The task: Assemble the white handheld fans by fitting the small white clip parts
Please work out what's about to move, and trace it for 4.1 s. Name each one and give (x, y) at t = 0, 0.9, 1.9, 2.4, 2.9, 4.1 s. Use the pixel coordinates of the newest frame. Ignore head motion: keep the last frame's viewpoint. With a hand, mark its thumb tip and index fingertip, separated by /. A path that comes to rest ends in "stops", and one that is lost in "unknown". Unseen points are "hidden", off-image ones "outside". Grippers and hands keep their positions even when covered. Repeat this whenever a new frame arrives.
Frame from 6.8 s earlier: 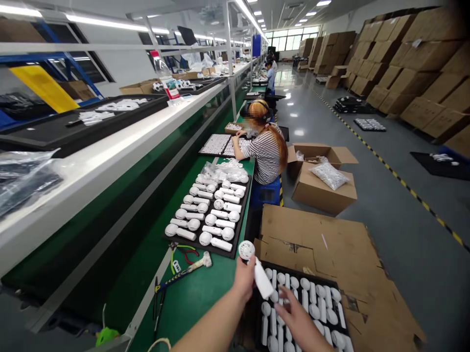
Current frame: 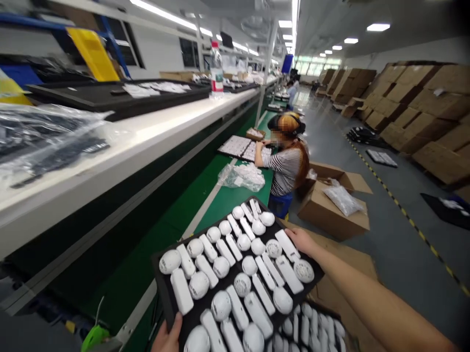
black tray of white fans: (235, 279) outside (299, 327) (302, 305) stops
small hammer with white wrapped head: hidden (207, 255) (207, 255) (207, 255) (207, 255) (217, 258)
left hand: (179, 302)/(182, 299) outside (275, 301)/(268, 299) (313, 342)/(301, 314) (228, 291)/(225, 275) (187, 249)/(184, 241)
right hand: (283, 228)/(285, 232) outside outside unknown

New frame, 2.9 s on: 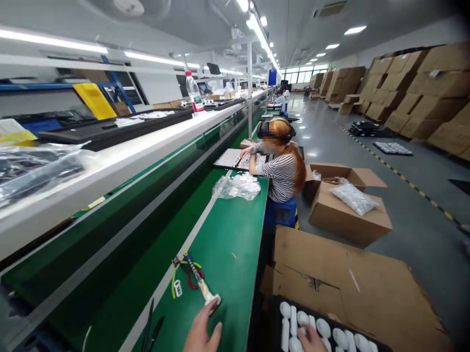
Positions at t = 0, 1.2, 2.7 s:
small hammer with white wrapped head: (201, 282) (213, 281) (220, 172)
left hand: (218, 319)/(218, 300) (182, 272)/(180, 263) (217, 249)/(216, 236)

